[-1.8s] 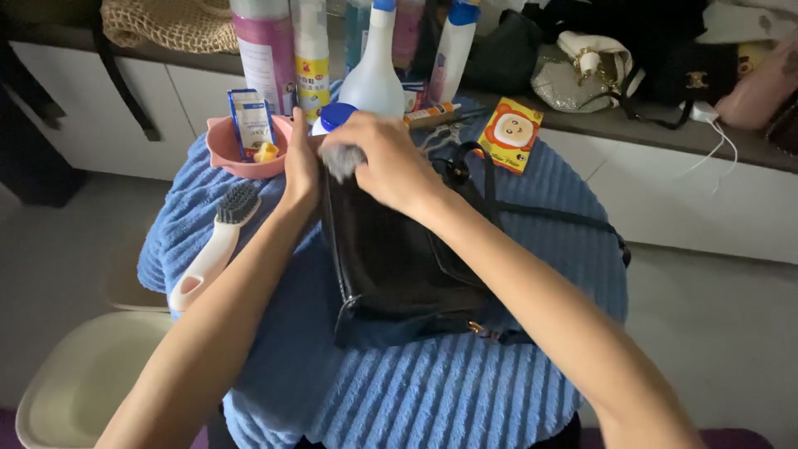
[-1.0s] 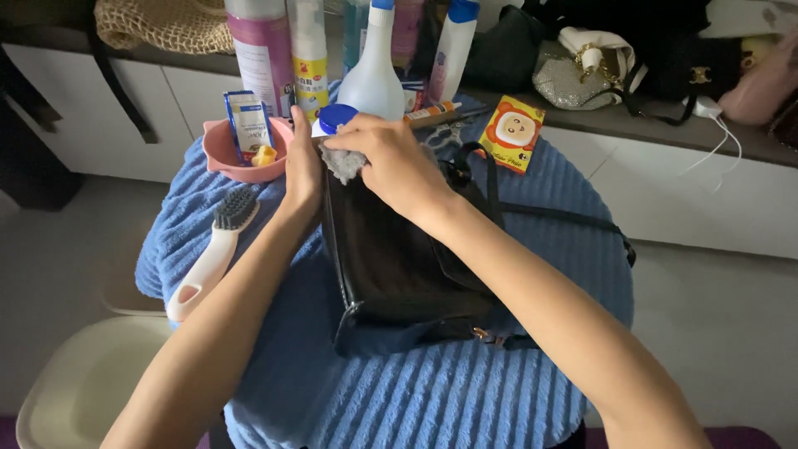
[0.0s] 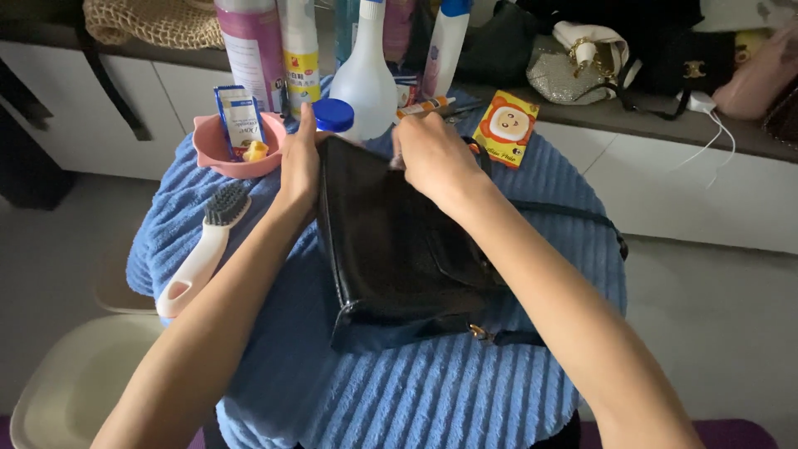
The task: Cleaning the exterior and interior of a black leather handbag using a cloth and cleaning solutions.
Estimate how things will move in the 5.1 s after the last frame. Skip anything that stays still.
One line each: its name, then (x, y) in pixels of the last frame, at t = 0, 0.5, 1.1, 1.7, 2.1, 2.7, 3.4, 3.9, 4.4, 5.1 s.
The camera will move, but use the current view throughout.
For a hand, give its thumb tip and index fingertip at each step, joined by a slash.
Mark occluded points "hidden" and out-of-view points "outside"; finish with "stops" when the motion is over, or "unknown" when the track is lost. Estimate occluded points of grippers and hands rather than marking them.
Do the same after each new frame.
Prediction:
small grey and pink cloth: (398, 158) (365, 159) (356, 153) (351, 149) (397, 247) (410, 255) (418, 251) (413, 255) (391, 194) (362, 164)
left hand: (317, 92)/(355, 132) (316, 92)/(354, 134) (316, 95)/(347, 140) (317, 97)/(343, 144) (330, 99)/(354, 142) (335, 102)/(356, 140) (349, 106)/(354, 140) (344, 110)/(360, 142) stops
right hand: (416, 164)/(403, 163) (359, 160)/(346, 150) (372, 162)/(339, 137) (362, 153)/(334, 136) (406, 246)/(368, 256) (427, 264)/(390, 274) (424, 241)/(384, 245) (430, 267)/(399, 265) (394, 205)/(376, 189) (390, 166)/(386, 161)

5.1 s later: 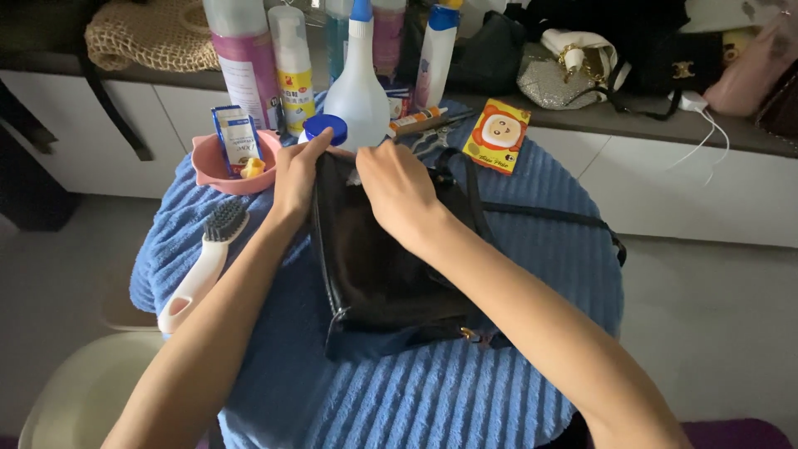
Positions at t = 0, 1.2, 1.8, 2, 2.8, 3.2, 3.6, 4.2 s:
small grey and pink cloth: (355, 178) (416, 289) (437, 294) (367, 310) (388, 214) (426, 280) (378, 185) (377, 204)
right hand: (383, 179)/(379, 174) (453, 289)/(411, 277) (472, 294)/(442, 315) (404, 305)/(362, 308) (418, 206)/(390, 205) (448, 294)/(404, 286) (395, 195)/(375, 181) (397, 205)/(366, 197)

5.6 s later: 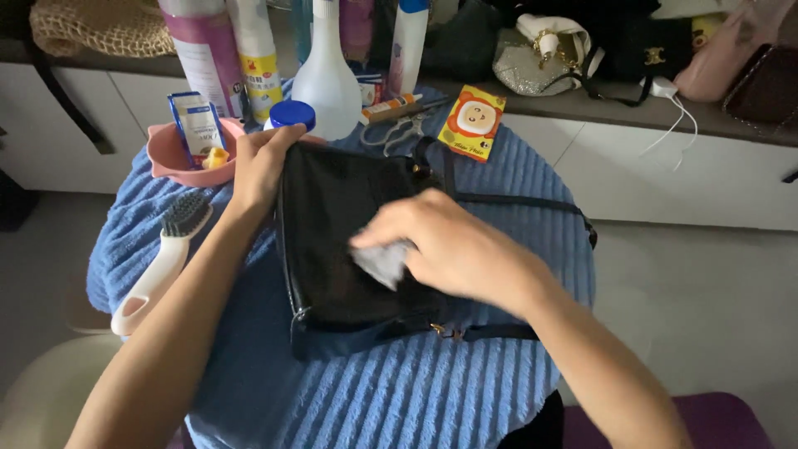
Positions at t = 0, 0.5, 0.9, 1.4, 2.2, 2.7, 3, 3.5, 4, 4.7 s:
black leather handbag: (365, 248) (367, 242) (367, 243) (370, 237) (369, 238) (365, 239) (366, 237) (365, 241) (372, 238) (376, 234)
small grey and pink cloth: (384, 261) (522, 246) (446, 272) (419, 233) (427, 252) (441, 290) (503, 333) (463, 300) (436, 203) (485, 325)
left hand: (301, 124)/(320, 139) (306, 121)/(311, 130) (435, 330)/(438, 309) (429, 326)/(430, 300) (427, 321)/(422, 309) (427, 324)/(426, 304) (421, 328)/(423, 302) (422, 321)/(423, 305) (428, 314)/(427, 302) (428, 318)/(426, 305)
right hand: (408, 244)/(349, 240) (525, 222)/(493, 198) (465, 273)/(405, 265) (436, 217)/(388, 224) (482, 302)/(412, 262) (425, 238)/(405, 206) (510, 292)/(431, 287) (439, 246)/(398, 242) (419, 156)/(394, 137) (501, 321)/(438, 281)

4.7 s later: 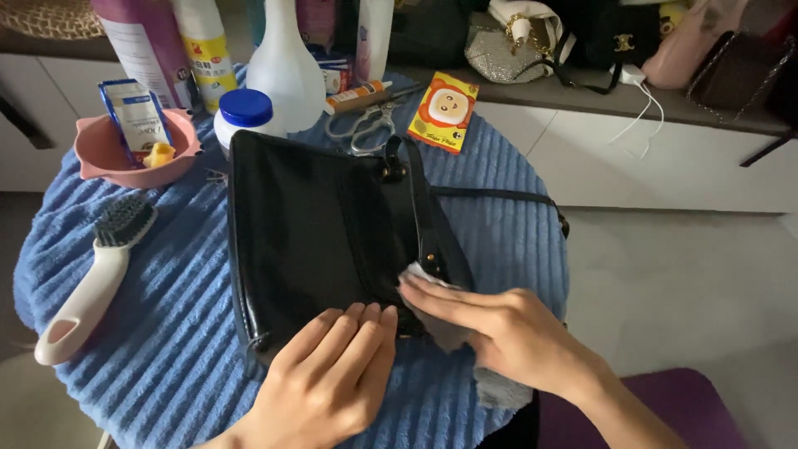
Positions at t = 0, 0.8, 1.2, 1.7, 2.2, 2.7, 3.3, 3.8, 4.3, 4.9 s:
black leather handbag: (337, 239) (344, 252) (341, 250) (342, 250) (338, 254) (340, 255) (345, 252) (356, 251) stops
small grey and pink cloth: (455, 332) (502, 220) (430, 222) (526, 249) (446, 192) (440, 191) (530, 302) (484, 294) (451, 309) (471, 226)
left hand: (392, 331)/(391, 316) (389, 173)/(440, 158) (379, 210)/(388, 206) (365, 212)/(351, 228) (395, 256)/(360, 243) (394, 254)/(357, 242) (384, 204)/(377, 213) (456, 159)/(447, 167) (440, 164)/(454, 156) (451, 198)/(463, 180)
right hand: (473, 326)/(404, 289) (492, 191)/(481, 157) (427, 210)/(391, 185) (510, 236)/(461, 215) (440, 178)/(388, 157) (427, 162)/(402, 132) (522, 289)/(470, 261) (481, 291)/(441, 264) (467, 330)/(413, 297) (459, 194)/(436, 164)

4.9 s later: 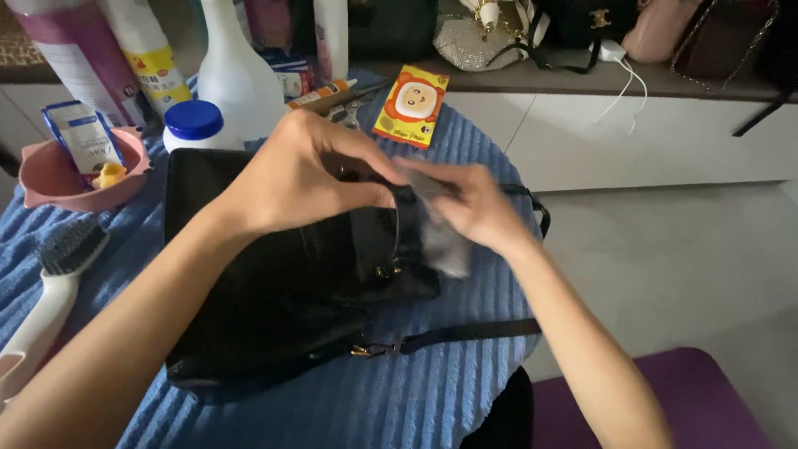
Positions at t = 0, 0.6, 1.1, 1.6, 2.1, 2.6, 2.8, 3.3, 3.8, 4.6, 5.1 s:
black leather handbag: (294, 264) (291, 264) (292, 269) (290, 272) (287, 273) (284, 277) (286, 274) stops
small grey and pink cloth: (439, 224) (472, 314) (409, 219) (426, 211) (481, 298) (419, 260) (411, 251) (520, 345) (409, 221) (432, 294) (403, 361)
left hand: (398, 201)/(409, 181) (397, 194)/(385, 193) (375, 239)/(359, 234) (373, 254)/(355, 246) (374, 261)/(347, 257) (368, 283)/(330, 278) (368, 278)/(334, 273) (367, 273)/(330, 268) (364, 271)/(327, 266) (386, 244)/(357, 249) (383, 245)/(368, 226)
right hand: (424, 192)/(397, 163) (450, 285)/(432, 302) (379, 197)/(382, 201) (408, 180)/(390, 158) (453, 266)/(445, 273) (419, 264)/(392, 250) (395, 238)/(366, 214) (469, 308)/(458, 322) (397, 210)/(367, 194) (433, 318)/(412, 296) (421, 345)/(342, 301)

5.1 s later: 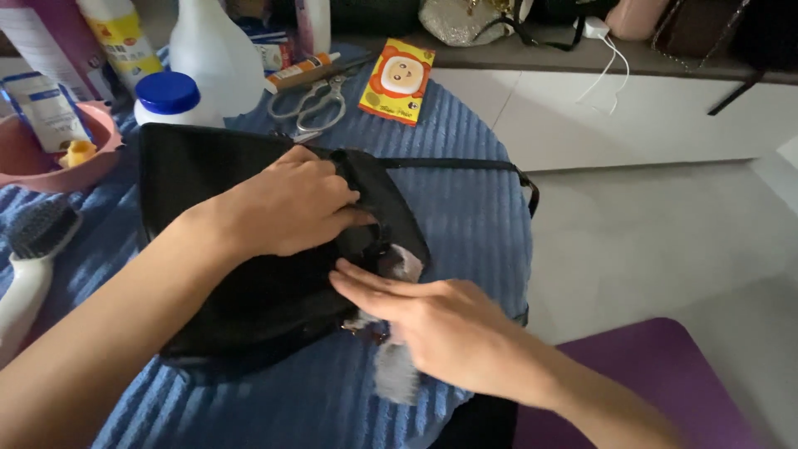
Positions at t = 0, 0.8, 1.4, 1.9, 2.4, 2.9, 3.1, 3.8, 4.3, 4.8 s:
black leather handbag: (274, 249) (276, 247) (277, 245) (265, 250) (266, 243) (256, 247) (248, 243) (255, 245) (318, 219) (188, 221)
small grey and pink cloth: (394, 331) (399, 213) (403, 258) (469, 268) (471, 238) (437, 218) (445, 219) (433, 231) (375, 208) (242, 153)
left hand: (370, 219)/(354, 201) (365, 223)/(343, 220) (339, 226)/(365, 153) (141, 298)/(140, 224) (135, 291)/(131, 214) (113, 298)/(133, 219) (93, 299)/(122, 229) (88, 322)/(127, 261) (203, 237)/(248, 220) (57, 75)/(82, 112)
right hand: (412, 315)/(331, 274) (400, 224)/(392, 235) (418, 294)/(380, 279) (426, 232)/(430, 238) (429, 200)/(431, 218) (384, 166)/(419, 203) (388, 172)/(391, 212) (395, 137)/(384, 155) outside (197, 30)/(180, 84)

